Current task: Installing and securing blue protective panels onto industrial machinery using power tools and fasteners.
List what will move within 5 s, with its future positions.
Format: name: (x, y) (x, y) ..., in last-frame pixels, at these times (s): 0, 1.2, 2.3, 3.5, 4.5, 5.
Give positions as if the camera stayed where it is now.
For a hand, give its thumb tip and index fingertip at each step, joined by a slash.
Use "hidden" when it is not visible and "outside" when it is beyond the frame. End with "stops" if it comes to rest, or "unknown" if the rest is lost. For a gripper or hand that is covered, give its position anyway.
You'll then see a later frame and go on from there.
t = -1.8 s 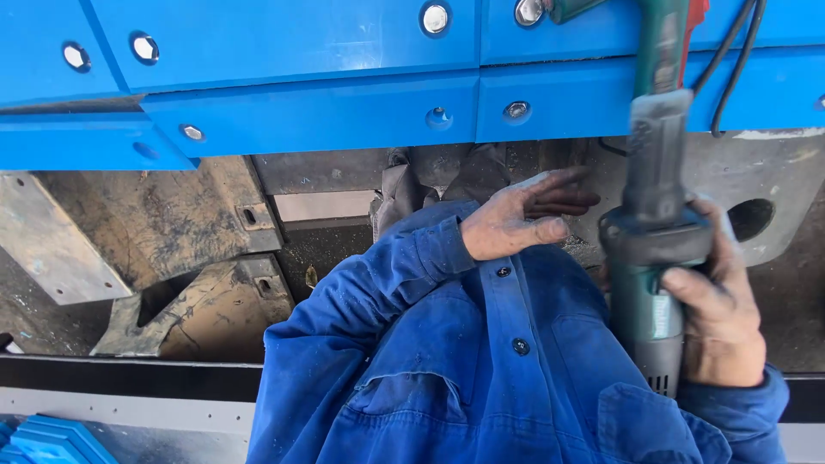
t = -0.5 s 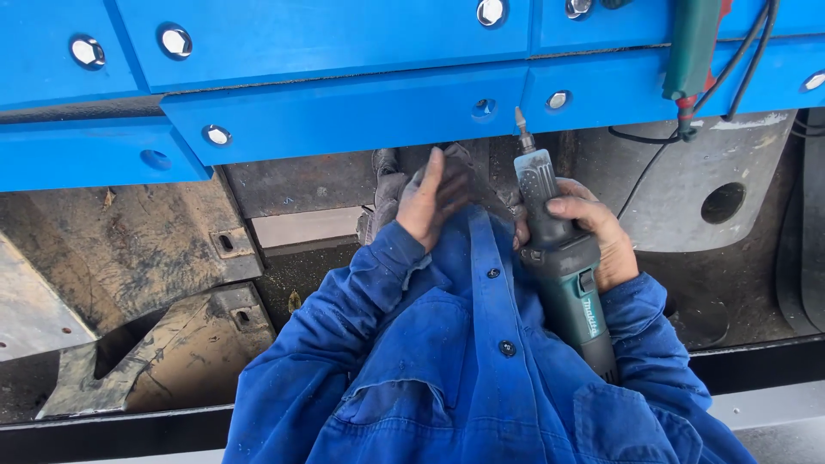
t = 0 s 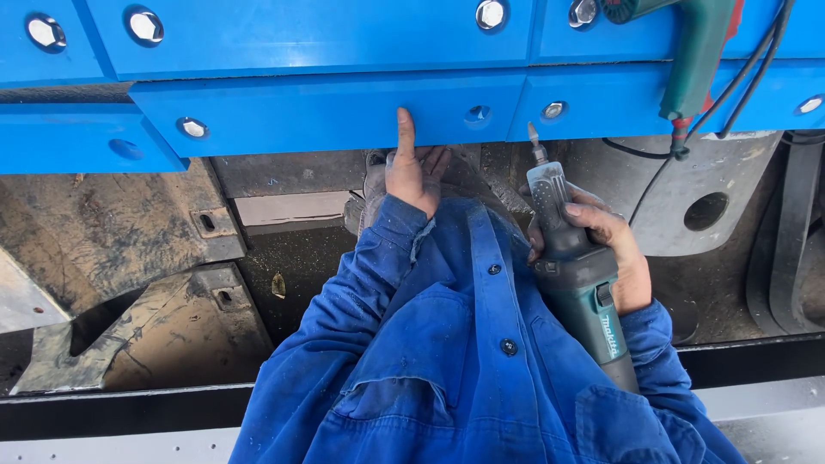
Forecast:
green Makita die grinder: (576, 277) (564, 269) (559, 262) (560, 251) stops
narrow blue panel strip: (333, 112) (314, 122) (358, 133) stops
left hand: (400, 119)/(416, 120) (462, 146)/(444, 132) (465, 172)/(470, 166) (471, 184)/(473, 175) stops
right hand: (573, 208)/(537, 186) (549, 204)/(513, 183) (539, 198)/(524, 189) (539, 188)/(528, 179) (539, 193)/(538, 184) (536, 193)/(535, 186)

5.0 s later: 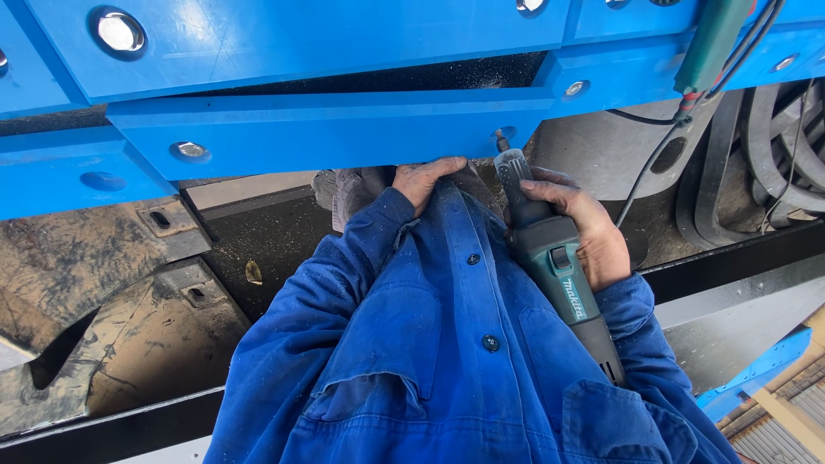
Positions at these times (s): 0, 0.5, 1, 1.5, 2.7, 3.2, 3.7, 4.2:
green Makita die grinder: (548, 247) (552, 250) (549, 249) (545, 250) outside outside outside outside
narrow blue panel strip: (342, 133) (347, 134) (343, 133) (341, 128) (439, 224) (439, 224) outside outside
left hand: (457, 165)/(459, 153) (458, 167)/(459, 158) (459, 164)/(461, 154) (454, 160)/(455, 147) (686, 229)/(664, 175) outside/(791, 96) (497, 33)/outside (408, 19)/outside
right hand: (529, 187)/(524, 174) (532, 188)/(525, 174) (531, 189)/(530, 174) (528, 190)/(524, 177) outside outside outside outside

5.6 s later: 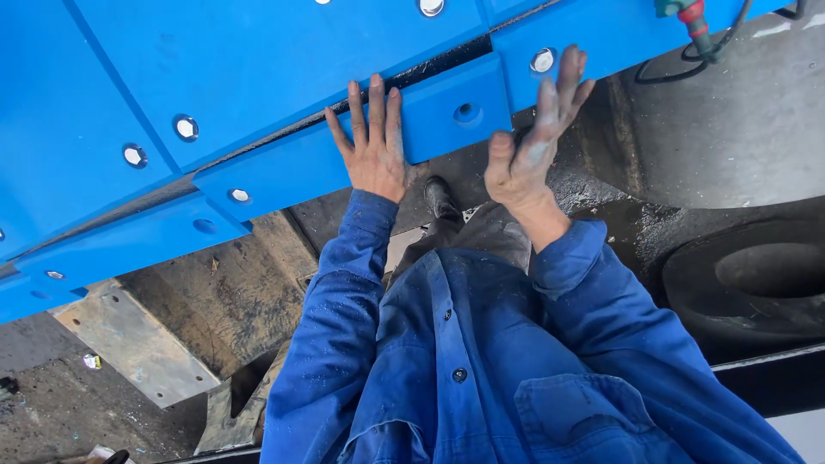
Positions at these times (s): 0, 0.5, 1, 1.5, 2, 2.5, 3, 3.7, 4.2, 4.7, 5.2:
narrow blue panel strip: (351, 150) (358, 132) (362, 135) (366, 143) (359, 143) (358, 139) (344, 136) (344, 140) (347, 138) stops
left hand: (394, 129)/(396, 89) (435, 168)/(399, 77) (439, 154)/(407, 80) (431, 156)/(407, 87) (427, 154)/(401, 88) (425, 154)/(393, 83) (423, 143)/(379, 80) (422, 148)/(383, 85) (422, 145)/(383, 82) stops
right hand: (499, 140)/(549, 82) (490, 62)/outside (498, 137)/(523, 61) (510, 132)/(509, 47) (505, 127)/(498, 49) (501, 120)/(491, 41) (491, 123)/(497, 44) (507, 136)/(502, 49) (514, 118)/(499, 45) (507, 125)/(500, 47) (505, 121)/(499, 43)

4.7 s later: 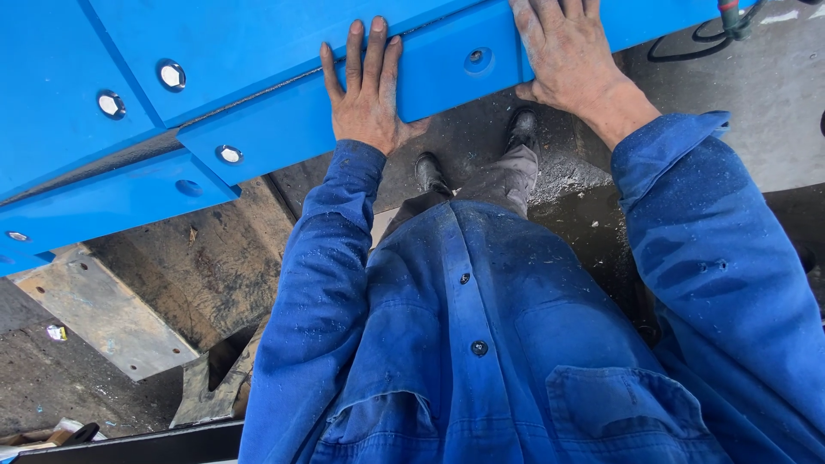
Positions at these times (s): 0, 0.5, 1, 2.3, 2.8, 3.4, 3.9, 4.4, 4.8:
narrow blue panel strip: (352, 103) (350, 98) (354, 102) (401, 117) stops
steel washer: hidden hidden hidden (343, 4) (299, 12) (410, 137) (501, 185) (545, 125) (557, 79)
steel hex bolt: hidden hidden hidden hidden hidden (437, 128) (506, 190) (542, 122) (562, 80)
left hand: (431, 114)/(397, 37) (432, 111)/(398, 33) (429, 113)/(400, 40) (350, 11)/outside (302, 22)/(297, 14) (400, 148)/(404, 142) (489, 193)/(494, 182) (501, 144)/(502, 104) (485, 147)/(473, 44)
right hand: (520, 92)/(520, 1) (519, 88)/outside (517, 91)/(519, 17) (613, 91)/(628, 50) unknown

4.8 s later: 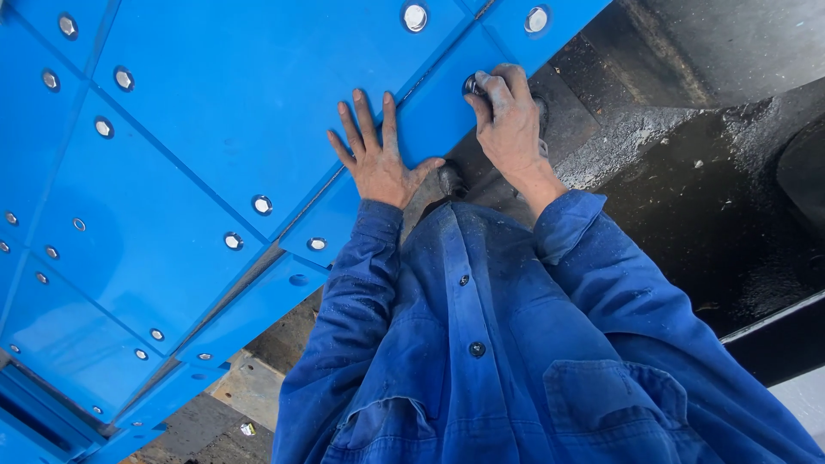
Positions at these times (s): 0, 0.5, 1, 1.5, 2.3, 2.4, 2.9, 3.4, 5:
steel hex bolt: (476, 84) (472, 89) (469, 87) (465, 97) (453, 104) (451, 104) (443, 108) (436, 108) (475, 125)
left hand: (451, 169)/(388, 99) (448, 168)/(390, 98) (444, 168)/(385, 99) (445, 172)/(391, 103) (459, 154)/(415, 95) (458, 154)/(414, 95) (453, 155)/(406, 97) (451, 151)/(401, 100) (452, 149)/(393, 98)
right hand: (470, 95)/(483, 80) (476, 103)/(478, 85) (465, 95)/(490, 99) (462, 105)/(484, 93) (457, 117)/(464, 94) (455, 117)/(463, 93) (446, 120)/(454, 97) (443, 118)/(451, 97) outside

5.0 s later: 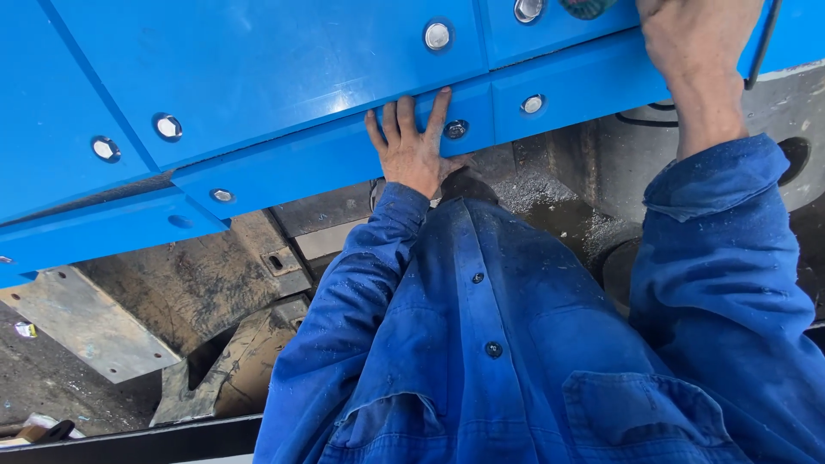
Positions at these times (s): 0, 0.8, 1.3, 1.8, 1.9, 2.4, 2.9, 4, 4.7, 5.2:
green and red impact wrench: (644, 6) (589, 252) (553, 259) (506, 269) (497, 274) (500, 279) (500, 262) (503, 264) (505, 256) (510, 252)
left hand: (470, 163)/(447, 91) (498, 172)/(487, 101) (491, 106)/(500, 71) (487, 126)/(574, 54) (477, 121)/(576, 65) (475, 131)/(591, 95) (478, 134)/(590, 99) (480, 135)/(593, 82) (493, 139)/(607, 84) (501, 134)/(611, 85)
right hand: outside/(672, 9) (552, 272)/(564, 258) (544, 287)/(536, 266) (526, 287)/(502, 274) (523, 283)/(494, 270) (499, 305)/(505, 279) (527, 288)/(531, 251) (526, 275)/(533, 252) (525, 278)/(531, 253) (529, 271)/(534, 247)

